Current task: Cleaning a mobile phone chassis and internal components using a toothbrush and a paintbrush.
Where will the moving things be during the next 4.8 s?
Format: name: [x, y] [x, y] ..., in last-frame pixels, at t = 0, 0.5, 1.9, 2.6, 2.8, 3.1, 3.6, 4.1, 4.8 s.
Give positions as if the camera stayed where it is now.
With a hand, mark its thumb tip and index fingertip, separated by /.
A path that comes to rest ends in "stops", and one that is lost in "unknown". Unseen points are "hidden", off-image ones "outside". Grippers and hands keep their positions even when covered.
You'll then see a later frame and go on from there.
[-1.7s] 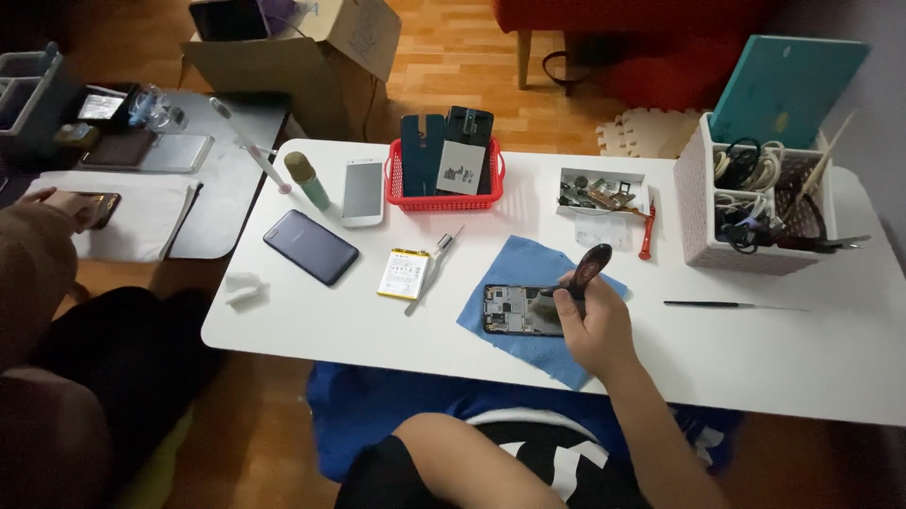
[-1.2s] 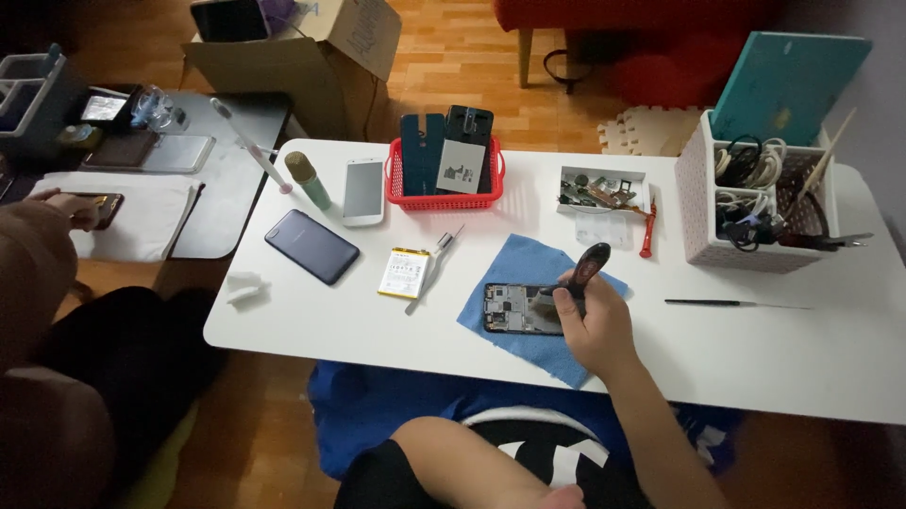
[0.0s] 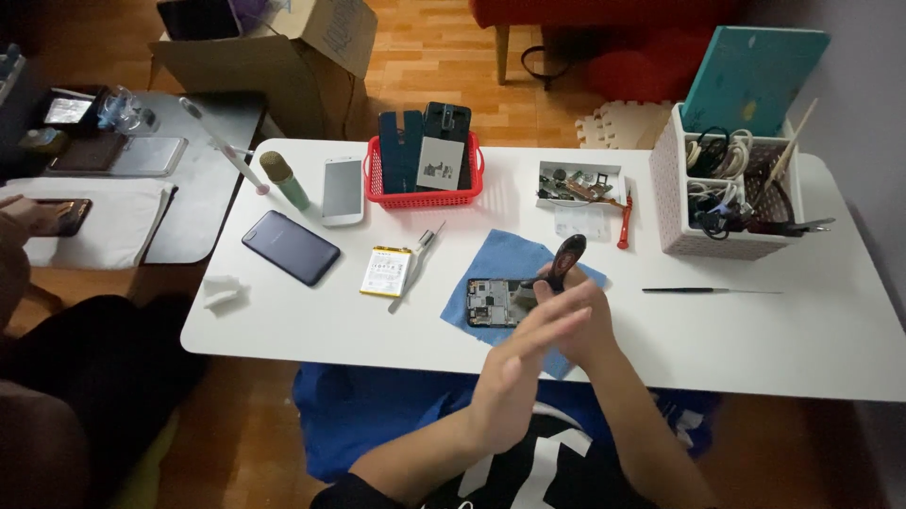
black-handled paintbrush: [553, 279] [553, 278] [504, 270] [557, 275] [588, 281] [557, 287] [603, 302] [614, 309] [608, 301]
grey metal phone chassis: [511, 303] [513, 302] [516, 299] [519, 305] [523, 304] [517, 307] [520, 308] [522, 325] [497, 319]
left hand: [516, 353]/[589, 318] [499, 444]/[524, 427] [440, 451]/[478, 404] [489, 329]/[475, 266] [494, 330]/[480, 272] [483, 322]/[480, 277] [485, 325]/[475, 279] [491, 360]/[479, 295] [454, 315]/[436, 279]
right hand: [538, 281]/[539, 282] [542, 282]/[540, 274] [490, 279]/[494, 290] [545, 271]/[554, 289] [575, 270]/[583, 262] [531, 282]/[529, 260] [580, 298]/[584, 289] [602, 309]/[597, 328] [601, 293]/[587, 321]

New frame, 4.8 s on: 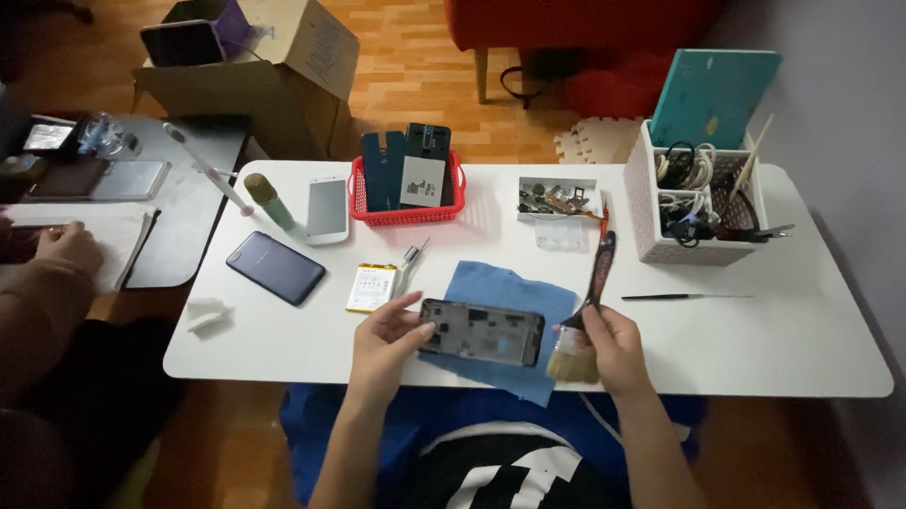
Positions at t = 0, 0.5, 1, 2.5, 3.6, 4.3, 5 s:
black-handled paintbrush: [587, 311] [597, 309] [515, 301] [526, 282] [540, 332] [541, 335] [554, 324]
grey metal phone chassis: [481, 332] [504, 316] [503, 323] [503, 324] [405, 294] [373, 172] [453, 187]
left hand: [438, 329]/[420, 295] [494, 361]/[506, 358] [517, 392]/[513, 380] [516, 398]/[509, 388] [352, 292]/[337, 284] [365, 122]/[376, 104] [408, 116]/[403, 105]
right hand: [581, 303]/[568, 331] [597, 309]/[585, 310] [502, 313]/[506, 304] [515, 304]/[510, 296] [528, 327]/[534, 321] [532, 331]/[537, 326] [544, 313]/[554, 306]

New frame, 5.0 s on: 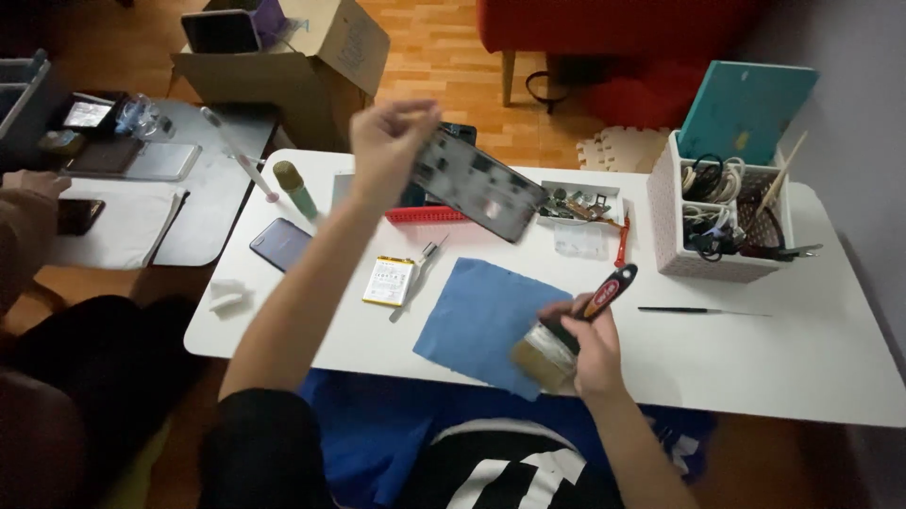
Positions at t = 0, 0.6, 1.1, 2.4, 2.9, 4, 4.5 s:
grey metal phone chassis: [478, 185] [535, 264] [531, 266] [534, 261] [537, 266] stops
left hand: [440, 112]/[436, 102] [510, 205]/[508, 202] [497, 211]/[502, 208] [491, 208]/[499, 192] [496, 215]/[503, 196] [498, 218]/[505, 195] [487, 217]/[502, 197]
right hand: [559, 317]/[570, 311] [605, 276]/[577, 264] [596, 278]/[579, 265] [585, 282]/[591, 262] stops

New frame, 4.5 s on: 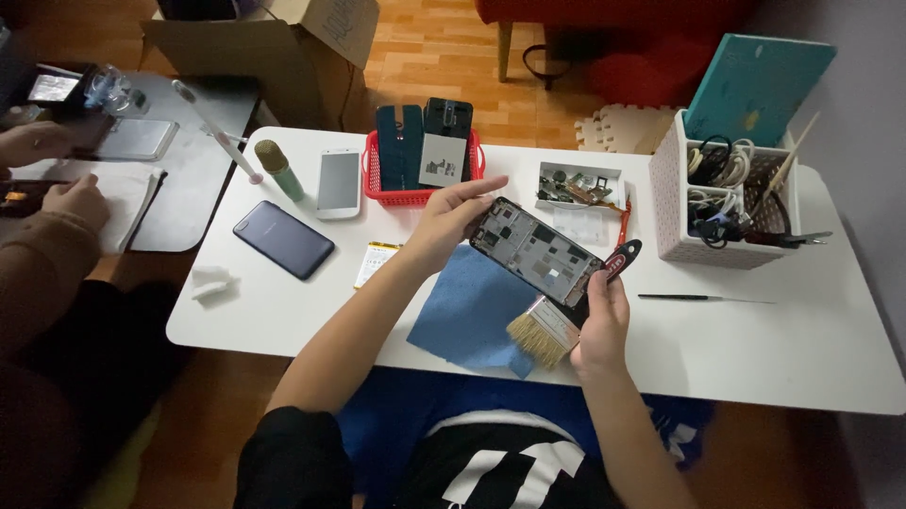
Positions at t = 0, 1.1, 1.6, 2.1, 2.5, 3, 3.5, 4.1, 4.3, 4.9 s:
black-handled paintbrush: [571, 308] [572, 308] [574, 310] [558, 310] [557, 312] [555, 312] [552, 312] [551, 312] [552, 313] [628, 369]
grey metal phone chassis: [537, 253] [538, 254] [536, 256] [430, 163] [383, 133] [398, 136] [403, 158] stops
black phone frame with grey sticker: [444, 141] [444, 141] [444, 141] [444, 141] [444, 141] [444, 141] [444, 141] [451, 129] [459, 113] [478, 315]
left hand: [483, 201]/[498, 180] [502, 214]/[508, 175] [503, 203]/[509, 178] [398, 132]/[403, 122] [347, 76]/[355, 92] [369, 84]/[370, 81] [437, 111]/[423, 87] [426, 81]/[424, 79] [408, 79]/[406, 74] [417, 280]/[413, 270]
right hand: [591, 268]/[594, 253] [593, 270]/[596, 256] [603, 273]/[599, 261] [578, 275]/[565, 277] [573, 275]/[563, 276] [572, 276]/[560, 277] [569, 277]/[558, 277] [567, 279]/[556, 278] [567, 280]/[556, 279] [633, 328]/[618, 332]

